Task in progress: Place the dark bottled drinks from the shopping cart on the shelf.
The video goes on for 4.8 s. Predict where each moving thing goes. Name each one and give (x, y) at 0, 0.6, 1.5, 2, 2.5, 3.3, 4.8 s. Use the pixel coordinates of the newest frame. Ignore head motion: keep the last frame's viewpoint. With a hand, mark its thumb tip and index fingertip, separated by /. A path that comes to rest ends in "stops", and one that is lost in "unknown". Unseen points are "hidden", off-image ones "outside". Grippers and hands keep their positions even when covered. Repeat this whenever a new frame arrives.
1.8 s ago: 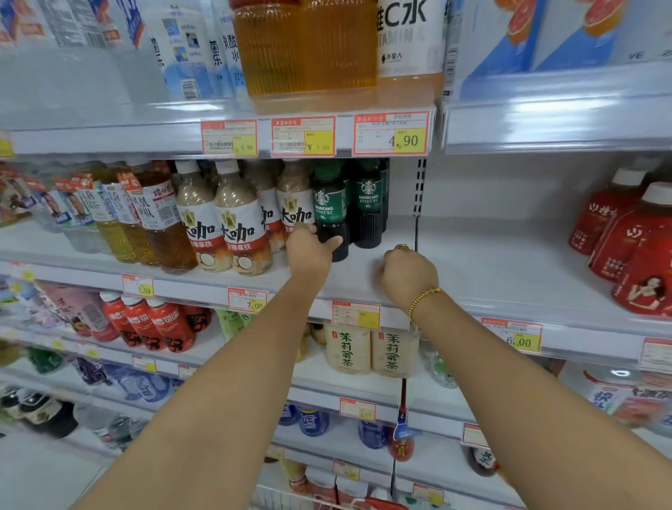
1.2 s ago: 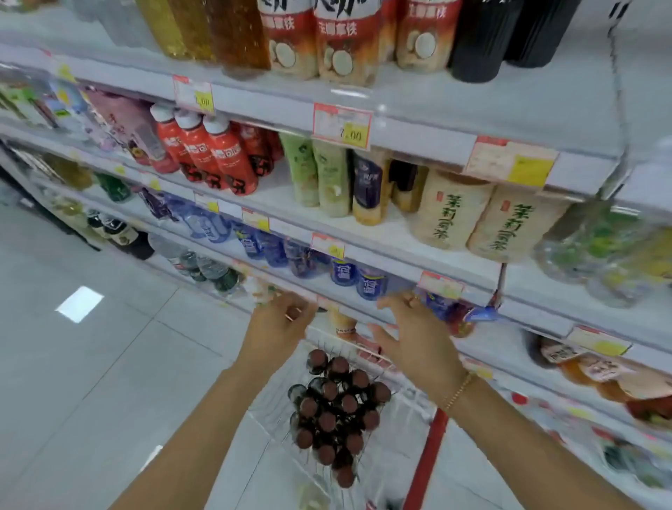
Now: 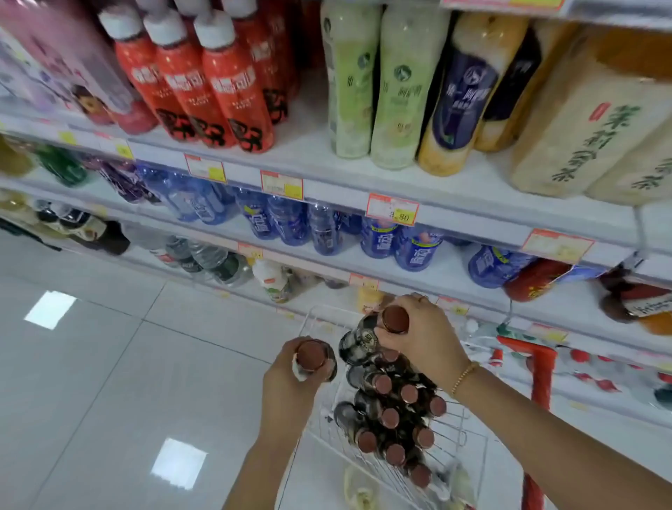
dark coffee bottle with brown cap: (314, 360) hidden hidden hidden hidden outside outside
dark coffee bottle with brown cap: (376, 330) hidden hidden hidden hidden outside outside

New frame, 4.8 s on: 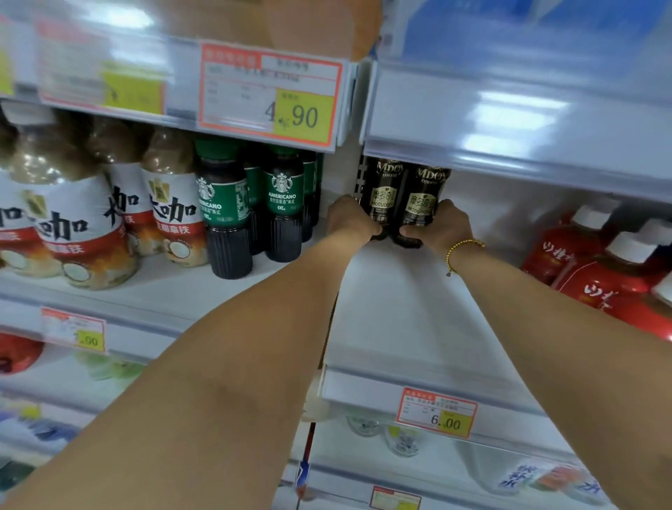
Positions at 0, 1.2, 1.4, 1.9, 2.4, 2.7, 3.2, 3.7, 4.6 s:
dark coffee bottle with brown cap: hidden outside outside outside hidden (208, 391) (334, 314) (382, 288) (370, 233)
dark coffee bottle with brown cap: hidden outside outside outside hidden (634, 417) (588, 349) (481, 278) (465, 223)
left hand: (380, 228)/(358, 211) outside outside outside unknown
right hand: (401, 229)/(433, 212) outside outside outside unknown

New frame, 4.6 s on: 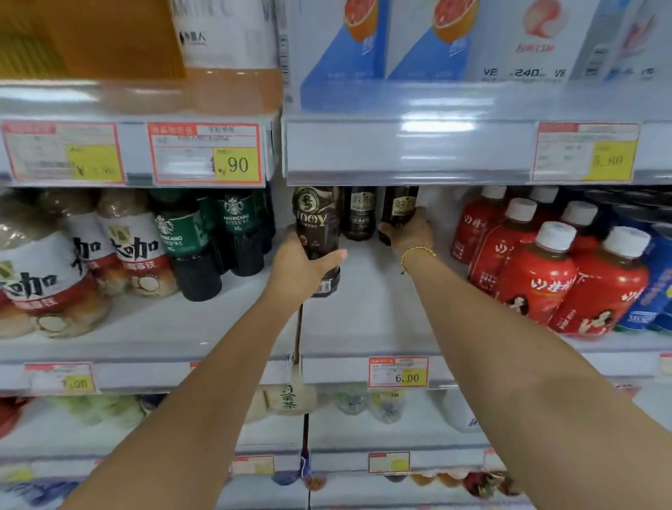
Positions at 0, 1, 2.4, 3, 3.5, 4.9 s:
dark coffee bottle with brown cap: (318, 237) (328, 225) (329, 218) (327, 210) stops
left hand: (344, 251)/(318, 232) (340, 259)/(320, 240) (336, 238)/(312, 221) (266, 298)/(255, 341) outside outside
right hand: (378, 226)/(407, 217) (342, 260)/(345, 257) (365, 261)/(368, 268) (321, 294)/(332, 300) outside outside

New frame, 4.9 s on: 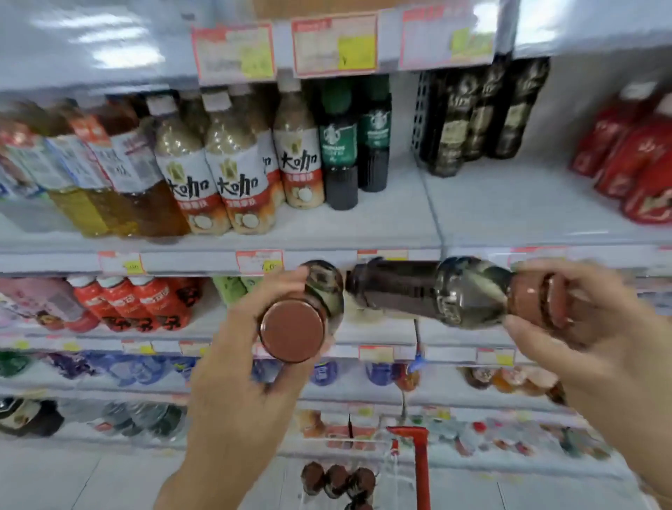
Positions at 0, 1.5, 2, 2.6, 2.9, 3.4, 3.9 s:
dark coffee bottle with brown cap: (304, 313) (491, 160) (488, 160) (486, 159) (487, 153) (481, 144) (479, 141)
dark coffee bottle with brown cap: (457, 292) (561, 158) (555, 160) (555, 154) (542, 149) (521, 140) (520, 140)
left hand: (344, 347)/(318, 292) (530, 142)/(508, 121) (524, 177)/(489, 151) (509, 174)/(483, 157) (509, 173)/(483, 156) (503, 151)/(473, 155) (499, 144)/(477, 161)
right hand: (481, 341)/(518, 286) (564, 130)/(611, 66) (557, 168)/(589, 121) (545, 183)/(582, 151) (539, 176)/(559, 154) (526, 159)/(535, 139) (525, 158)/(528, 142)

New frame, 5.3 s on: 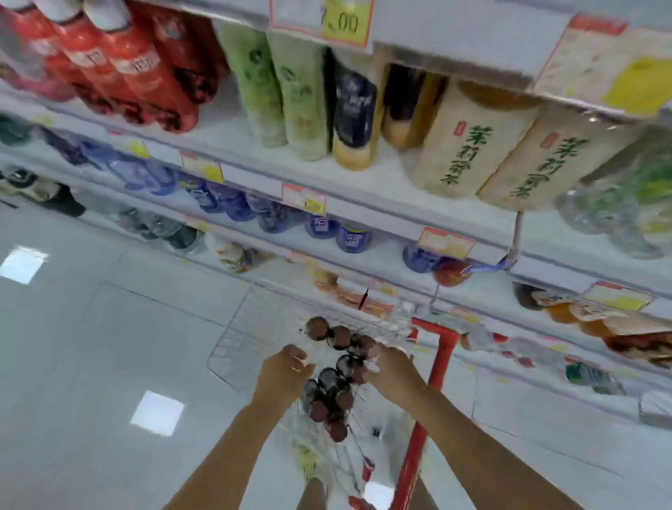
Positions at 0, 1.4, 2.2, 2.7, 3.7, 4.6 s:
dark coffee bottle with brown cap: hidden (295, 356) outside outside outside outside
dark coffee bottle with brown cap: (355, 369) (402, 333) hidden outside outside outside
left hand: (315, 365)/(307, 363) (295, 394)/(323, 357) unknown
right hand: (363, 369)/(370, 356) (409, 359)/(438, 328) unknown

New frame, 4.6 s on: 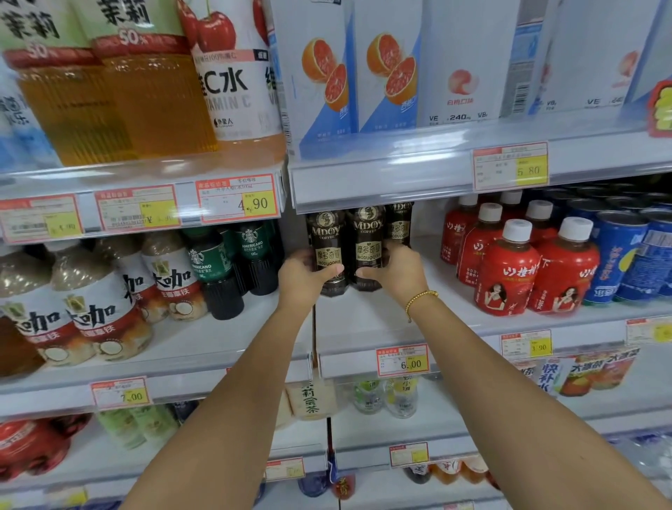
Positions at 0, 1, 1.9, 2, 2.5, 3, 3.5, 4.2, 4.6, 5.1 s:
dark coffee bottle with brown cap: (329, 252) (345, 247) (345, 247) (345, 247) (345, 247) (345, 247) (345, 247) hidden hidden hidden
dark coffee bottle with brown cap: outside outside outside outside outside (146, 355) (302, 276) (320, 273) (322, 273) (329, 271)
dark coffee bottle with brown cap: outside outside outside outside outside (371, 331) (442, 262) (419, 257) (405, 245) (403, 238)
left hand: (341, 266)/(322, 255) outside outside outside outside (218, 327)/(189, 288) (315, 241)/(305, 226) (341, 282)/(321, 256) (341, 297)/(313, 277) (332, 301)/(332, 277)
right hand: (358, 273)/(370, 252) outside outside outside outside (413, 330)/(430, 286) (439, 239)/(451, 205) (400, 291)/(426, 268) (392, 269)/(417, 253) (380, 273)/(391, 246)

